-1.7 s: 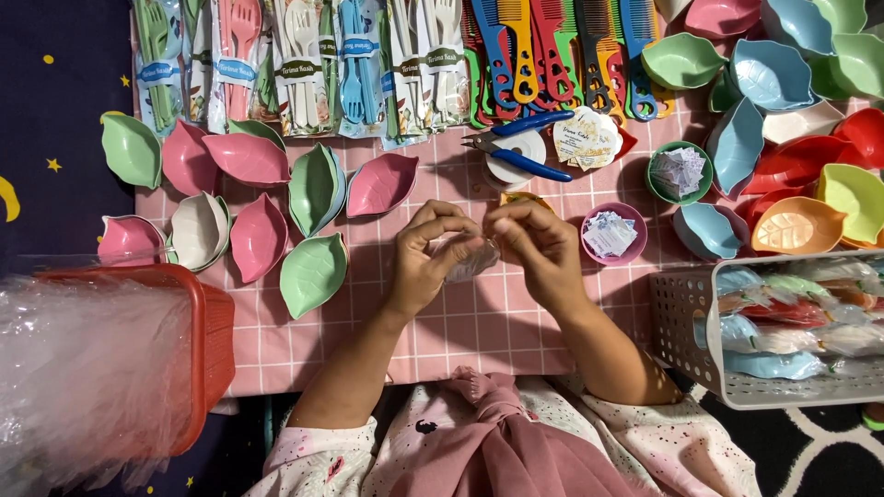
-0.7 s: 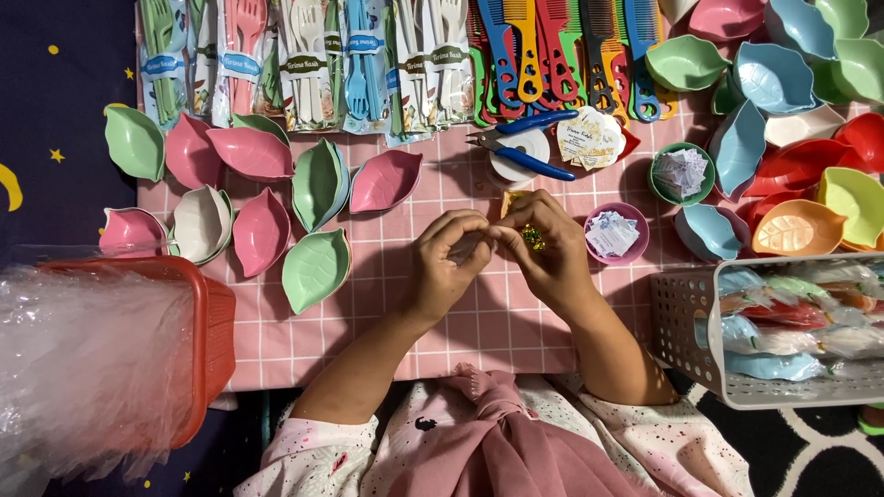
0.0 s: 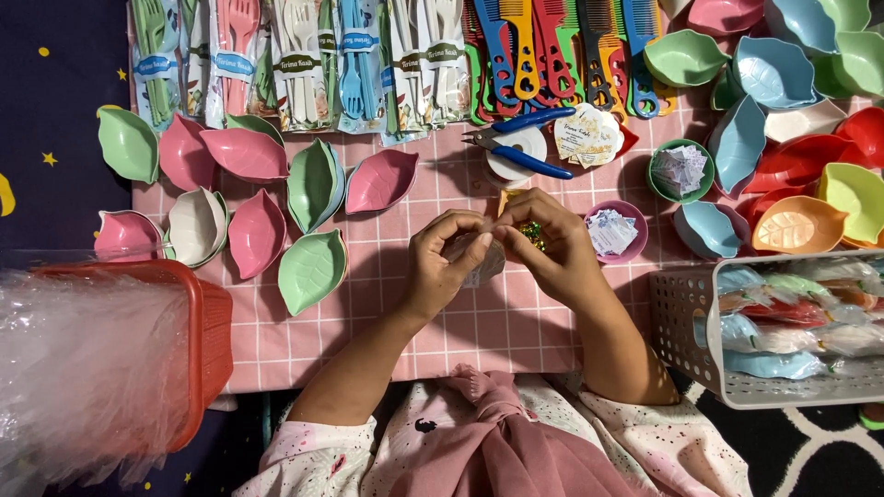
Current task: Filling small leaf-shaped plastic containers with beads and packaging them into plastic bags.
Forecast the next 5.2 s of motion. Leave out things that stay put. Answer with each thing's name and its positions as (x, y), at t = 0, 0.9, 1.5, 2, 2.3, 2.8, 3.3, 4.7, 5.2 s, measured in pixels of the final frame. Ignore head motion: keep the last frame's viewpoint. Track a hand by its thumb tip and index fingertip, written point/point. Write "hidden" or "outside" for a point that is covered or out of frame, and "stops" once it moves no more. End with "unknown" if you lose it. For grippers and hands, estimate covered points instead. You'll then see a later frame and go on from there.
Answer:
white leaf dish in clear bag: (481, 260) (485, 266) (480, 267) (465, 254) (464, 259) (464, 262) (463, 261) (462, 269) (462, 241)
left hand: (489, 233)/(490, 232) (493, 245)/(494, 252) (483, 234)/(487, 235) (448, 213)/(457, 218) (447, 216)/(454, 221) (446, 216)/(455, 221) (444, 213)/(453, 218) (425, 224)/(440, 230) (428, 205)/(442, 208)
right hand: (494, 230)/(495, 229) (490, 237)/(487, 234) (508, 217)/(499, 201) (446, 255)/(455, 234) (444, 254)/(475, 263) (439, 245)/(469, 259) (442, 249)/(461, 251) (490, 281)/(483, 269) (493, 295)/(528, 251)

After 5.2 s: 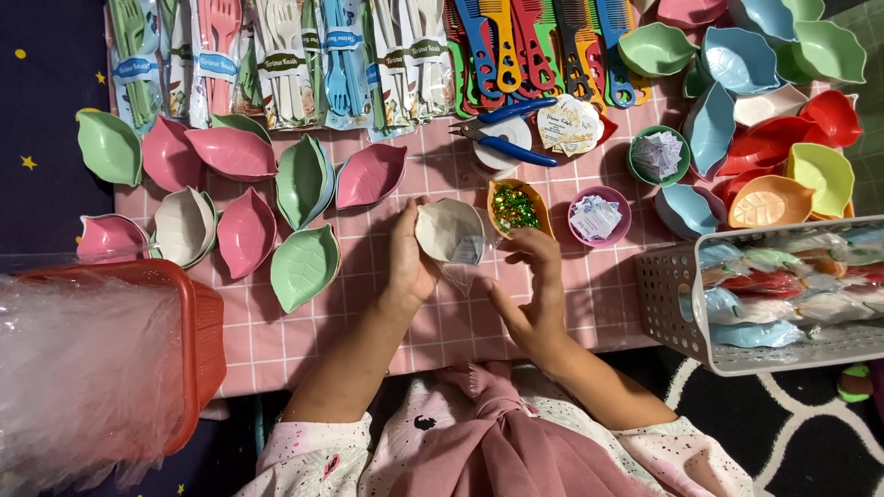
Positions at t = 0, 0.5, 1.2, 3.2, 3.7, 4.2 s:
white leaf dish in clear bag: (450, 235) (462, 254) (463, 263) hidden outside outside
left hand: (415, 200)/(429, 202) (427, 205)/(463, 214) (421, 213)/(454, 230) (451, 250)/(470, 228) (444, 239)/(462, 220) (443, 236)/(461, 220)
right hand: (484, 280)/(516, 236) (460, 258)/(457, 237) (448, 253)/(462, 266) unknown

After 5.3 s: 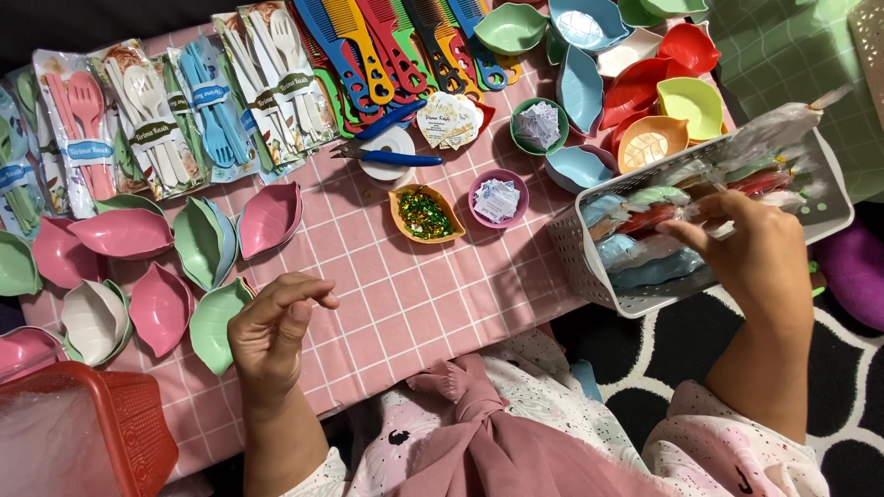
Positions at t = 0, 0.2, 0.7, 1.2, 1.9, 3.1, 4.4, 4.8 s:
white leaf dish in clear bag: (653, 247) (653, 247) (653, 247) (657, 246) (638, 262) (651, 246) stops
blue leaf dish in clear bag: (656, 271) (656, 271) (656, 271) (656, 271) (656, 271) (677, 257) (659, 269) (684, 258)
left hand: (306, 302)/(327, 290) (303, 303)/(324, 286) (284, 293)/(302, 277) (276, 276)/(291, 261) (284, 271)/(300, 255) (303, 265)/(320, 253) stops
right hand: (664, 227)/(697, 216) (662, 214)/(691, 209) (695, 247)/(716, 219) (694, 273)/(693, 235) (687, 261)/(666, 265) (706, 264)/(710, 258) (654, 243)/(683, 238) (770, 127)/(817, 80)

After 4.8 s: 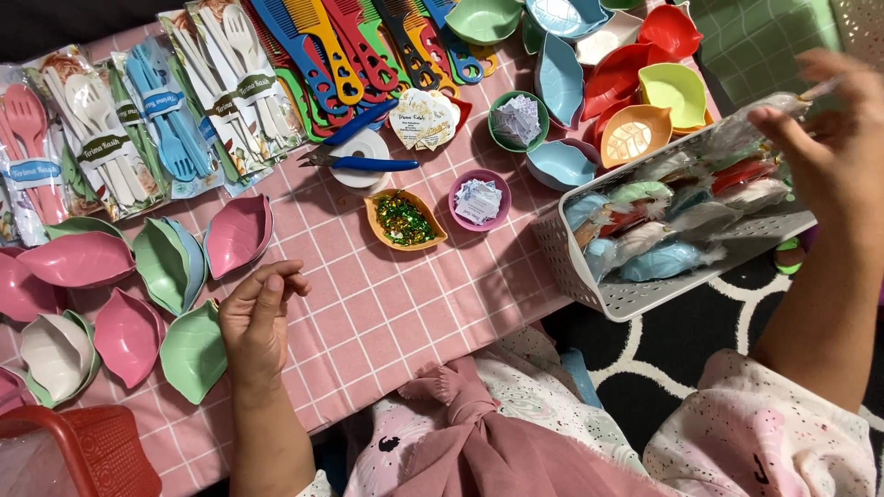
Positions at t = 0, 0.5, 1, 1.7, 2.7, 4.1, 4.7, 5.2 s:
white leaf dish in clear bag: (757, 121) (669, 269) (617, 279) (505, 359) (416, 396) stops
grey perforated plastic basket: (695, 215) (695, 215) (690, 209) (587, 288) (494, 301) (496, 292) (500, 290) (504, 286)
white leaf dish in clear bag: (641, 240) (641, 240) (641, 240) (641, 240) (641, 240) (641, 240) (641, 240) (487, 321)
left hand: (277, 280)/(295, 265) (292, 275)/(308, 261) (541, 328)/(564, 303) (471, 386)/(474, 374) (416, 409)/(395, 382) (439, 356)/(436, 358) (482, 421)/(454, 361) (503, 419)/(490, 320)
right hand: (753, 112)/(800, 61) (723, 257)/(715, 260) (624, 294)/(619, 268) (564, 369)/(534, 341) (438, 363)/(445, 359) (460, 306)/(452, 305) (488, 339)/(495, 328) (505, 385)/(483, 362)

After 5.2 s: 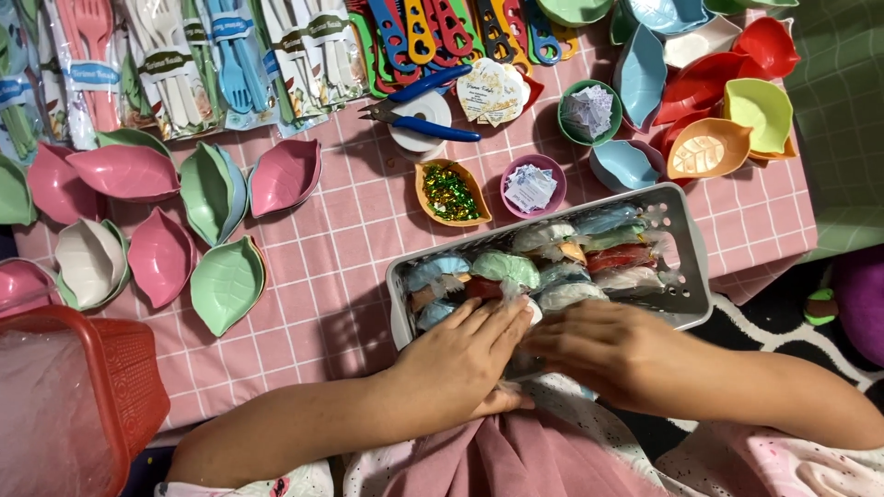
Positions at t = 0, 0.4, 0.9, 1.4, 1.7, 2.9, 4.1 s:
grey perforated plastic basket: (548, 280) (545, 283) (544, 284) (549, 291) (551, 305) (535, 310) (543, 309)
white leaf dish in clear bag: (525, 312) (525, 316) (521, 316) (526, 322) (506, 338) stops
orange leaf dish in clear bag: (569, 251) (569, 251) (569, 251) (569, 251) (579, 265) (544, 281) (549, 279)
left hand: (526, 412)/(531, 311) (538, 391)/(531, 351) (550, 377)/(545, 354) (558, 400)/(544, 359) (516, 294)/(534, 283) (490, 287)/(492, 271) (411, 316)/(433, 288)
right hand: (548, 379)/(527, 351) (594, 332)/(589, 286) (617, 305)/(589, 287) (590, 343)/(592, 328) (591, 286)/(585, 271) (569, 275)/(560, 249) (661, 313)/(657, 300)

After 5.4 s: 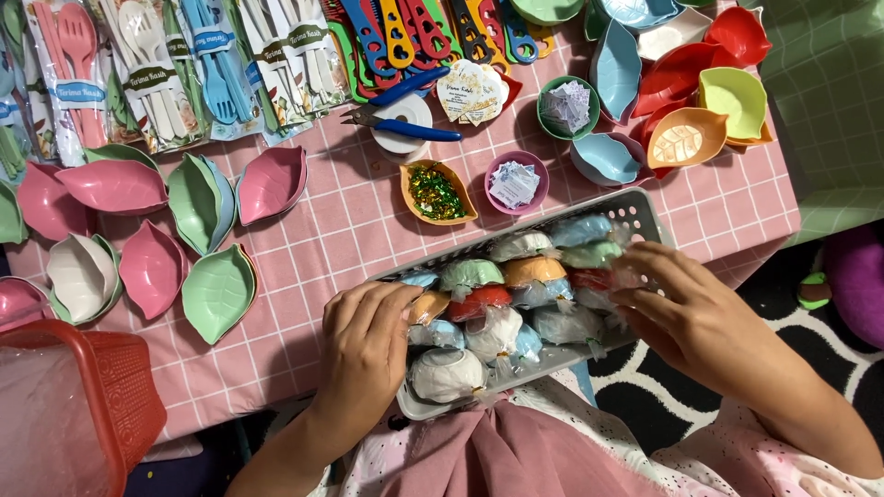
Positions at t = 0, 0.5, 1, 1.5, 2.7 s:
left hand: (397, 313)/(420, 290) (388, 325)/(374, 292) (449, 435)/(448, 412) (448, 402)/(445, 384) (453, 397)/(452, 380)
right hand: (623, 319)/(612, 298) (629, 276)/(604, 253) (658, 283)/(684, 236) (508, 380)/(525, 358) (530, 336)/(492, 310)

